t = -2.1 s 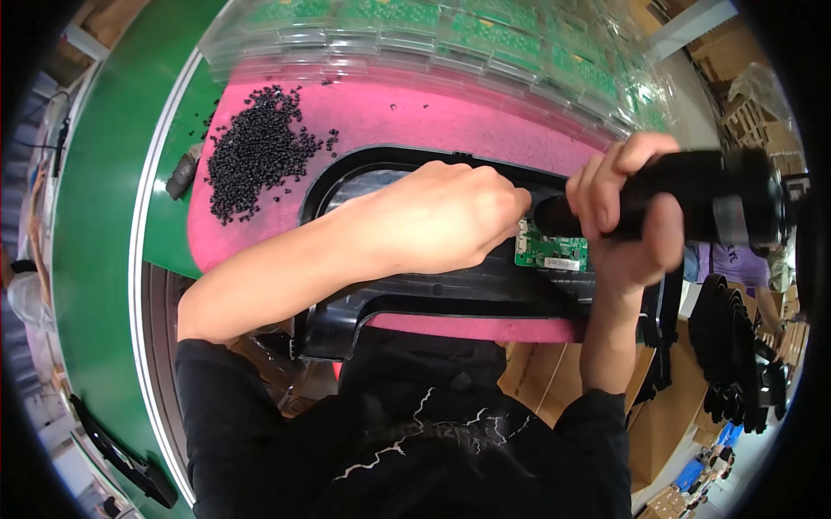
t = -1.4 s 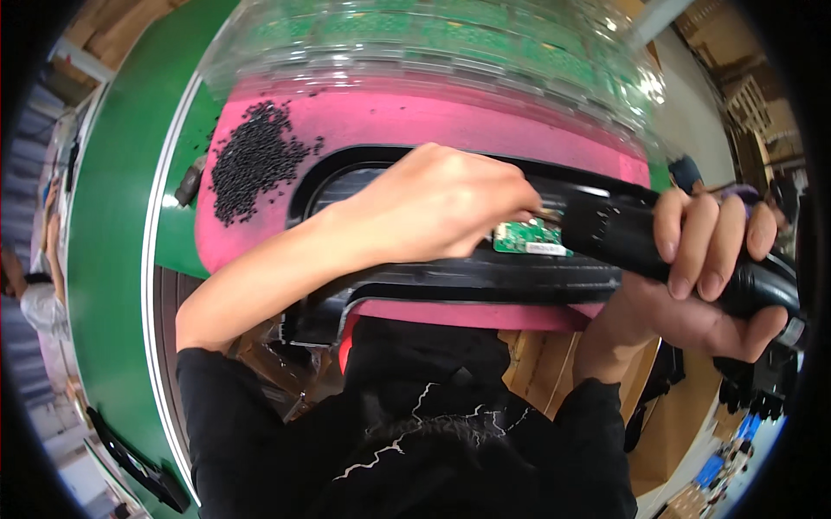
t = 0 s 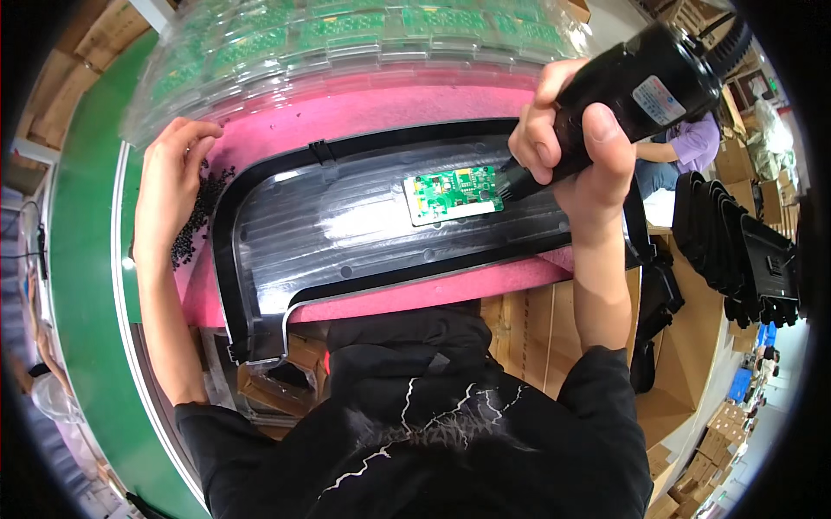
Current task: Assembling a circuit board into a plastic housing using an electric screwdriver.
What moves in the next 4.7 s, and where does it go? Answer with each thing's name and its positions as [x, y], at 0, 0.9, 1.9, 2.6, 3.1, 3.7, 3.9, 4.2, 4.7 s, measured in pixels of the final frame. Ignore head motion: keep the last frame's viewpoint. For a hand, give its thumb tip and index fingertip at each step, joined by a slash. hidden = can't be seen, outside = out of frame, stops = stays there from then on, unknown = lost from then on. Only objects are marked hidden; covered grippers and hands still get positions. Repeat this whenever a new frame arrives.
black electric screwdriver: [608, 110] [571, 228] [551, 149] [512, 111] stops
black plastic housing with circuit board: [409, 214] [409, 214] [409, 214] [393, 265] [65, 285] [69, 398] stops
clear plastic tray: [357, 32] [357, 32] [357, 32] [357, 32] [357, 32] outside outside outside outside
left hand: [209, 140]/[211, 134] [389, 247]/[380, 203] [227, 229]/[222, 255] [256, 387]/[267, 349] [122, 438]/[112, 397] [92, 359]/[82, 330] [96, 454]/[72, 439] unknown
right hand: [586, 97]/[539, 82] [744, 374]/[708, 177] [564, 139]/[478, 111] [723, 213]/[731, 158] [480, 74]/[485, 18] [492, 70]/[484, 35] [490, 31]/[484, 0] outside unknown

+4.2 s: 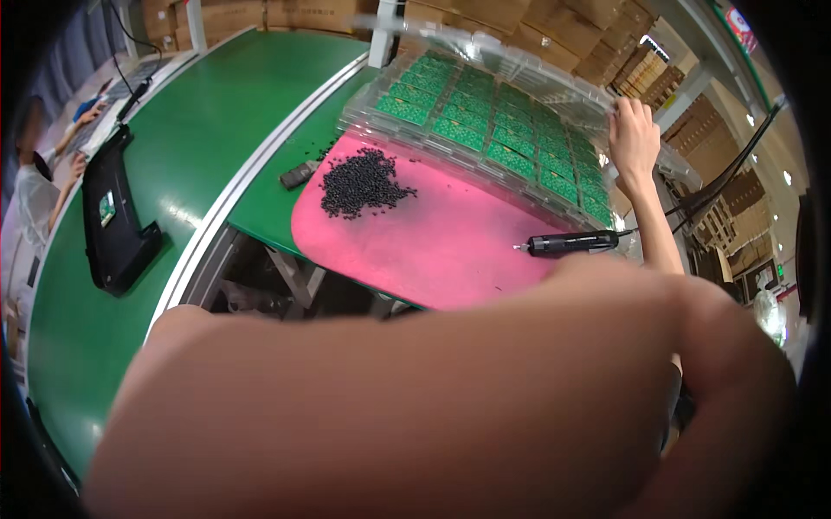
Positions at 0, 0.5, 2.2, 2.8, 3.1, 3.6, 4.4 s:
clear plastic tray: [500, 67] [549, 67] hidden hidden hidden hidden hidden
black plastic housing: hidden hidden hidden [718, 391] [724, 385] [718, 301] [492, 328]
left hand: [585, 202]/[592, 125] outside/[349, 505] [468, 436]/[467, 444] [467, 432]/[472, 441] [473, 425]/[479, 434] [493, 403]/[502, 405] [391, 263]/[387, 281]
right hand: [611, 116]/[616, 107] [699, 117]/[709, 116] unknown

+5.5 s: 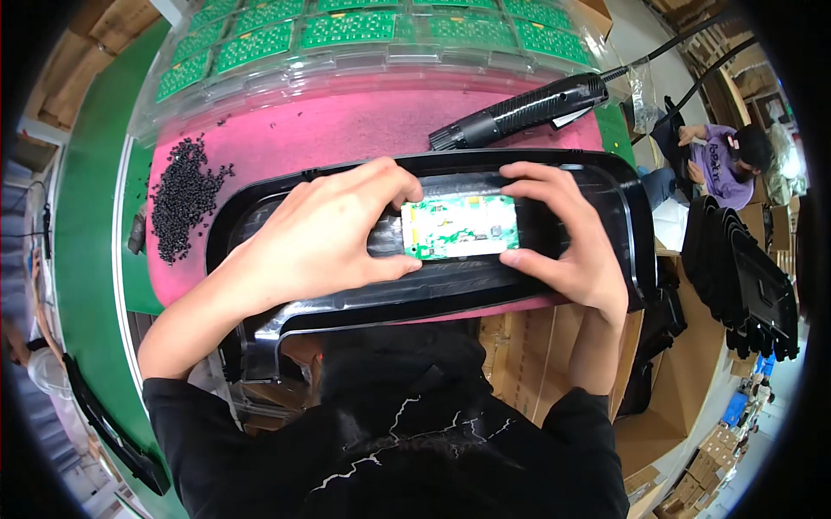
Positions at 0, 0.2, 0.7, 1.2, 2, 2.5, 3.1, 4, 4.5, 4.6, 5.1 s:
black electric screwdriver: [522, 112] [522, 112] [522, 112] [522, 112] [469, 64] [529, 331] [518, 373] [549, 389] [543, 381] [534, 376] [523, 359]
small black screw: hidden hidden hidden hidden hidden [394, 198] [406, 236] [417, 228] [417, 234] [417, 236] hidden
left hand: [400, 260]/[406, 197] [399, 265]/[408, 206] [405, 265]/[413, 200] [219, 192]/[222, 158] [264, 163]/[269, 141] [377, 218]/[392, 199] [388, 248]/[399, 230] [390, 243]/[406, 225] [389, 242]/[406, 226] [390, 243]/[407, 227] [400, 247]/[406, 225]
right hand: [509, 255]/[511, 191] [503, 254]/[503, 197] [510, 256]/[504, 189] [610, 148]/[622, 91] [677, 36]/outside unknown

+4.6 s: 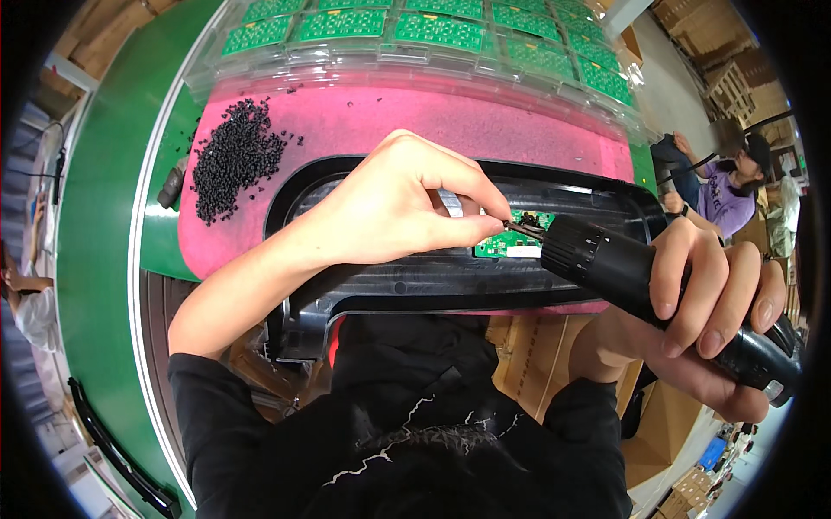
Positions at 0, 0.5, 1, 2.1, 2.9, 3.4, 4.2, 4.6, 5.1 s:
black electric screwdriver: [662, 292] [656, 281] [692, 223] [653, 264] [623, 206] [628, 160] [653, 250] [647, 269] [615, 240]
left hand: [481, 228]/[497, 216] [492, 232]/[501, 213] [483, 244]/[487, 231] [495, 247]/[500, 231] [468, 204]/[445, 206] [451, 227]/[441, 218] [492, 218]/[495, 219] [492, 225]/[495, 236] [489, 191]/[448, 196]
right hand: [736, 430]/[758, 320] [720, 417]/[737, 298] [752, 263]/[684, 177] [758, 364]/[751, 279] [724, 302]/[638, 176] [669, 191]/[569, 130] [772, 345]/[751, 251] [756, 383]/[751, 278] [716, 337]/[629, 210]

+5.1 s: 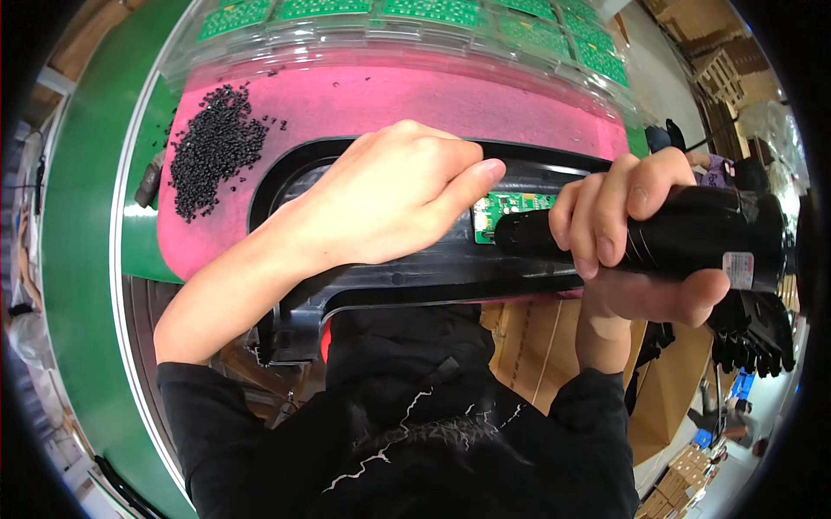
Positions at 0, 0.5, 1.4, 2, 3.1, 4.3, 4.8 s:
black electric screwdriver: [643, 234] [636, 234] [682, 246] [673, 244] [606, 125] [553, 124] [553, 124]
black plastic housing: [448, 231] [448, 231] [448, 231] [448, 231] [438, 230] [70, 249] [61, 310]
green circuit board: [513, 215] [513, 215] [513, 215] [513, 215] [510, 228] hidden [56, 311]
left hand: [488, 173]/[443, 179] [467, 203]/[463, 194] [508, 248]/[471, 159] [459, 173]/[461, 156] [271, 289]/[259, 314] [84, 333]/[90, 292] [89, 219]/[102, 179]
right hand: [731, 335]/[644, 197] [712, 361]/[620, 199] [752, 301]/[700, 202] [754, 274]/[691, 195] [688, 115]/[669, 114] [753, 332]/[757, 312] [758, 336]/[764, 322]

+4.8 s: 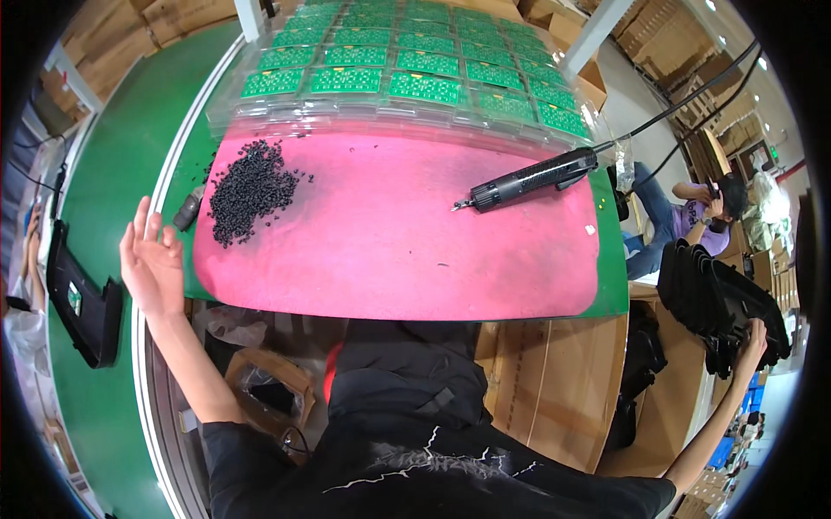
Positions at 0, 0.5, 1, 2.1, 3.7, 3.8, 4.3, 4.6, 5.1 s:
black electric screwdriver: [532, 179] [532, 179] [532, 179] [532, 179] [532, 179] [532, 179] [513, 157] [504, 146] [505, 113]
black plastic housing: [747, 309] [776, 250] [459, 259] [435, 258] [404, 247] stops
green circuit board: [425, 88] [425, 88] [425, 88] [415, 54] [467, 248] stops
left hand: [129, 228]/[145, 197] [269, 113]/[325, 114] [385, 210]/[393, 192] [361, 205]/[361, 191] [411, 259]/[428, 221] [386, 207]/[392, 178] [268, 181]/[272, 170] [269, 168]/[271, 161] [318, 143]/[322, 134]
right hand: [750, 335]/[753, 320] [753, 302]/[762, 275] [461, 295]/[448, 277] [411, 74]/[421, 19] [506, 272]/[505, 227] [518, 267]/[521, 214] [540, 126]/[545, 111] [499, 106]/[550, 77] [505, 65]/[484, 68]

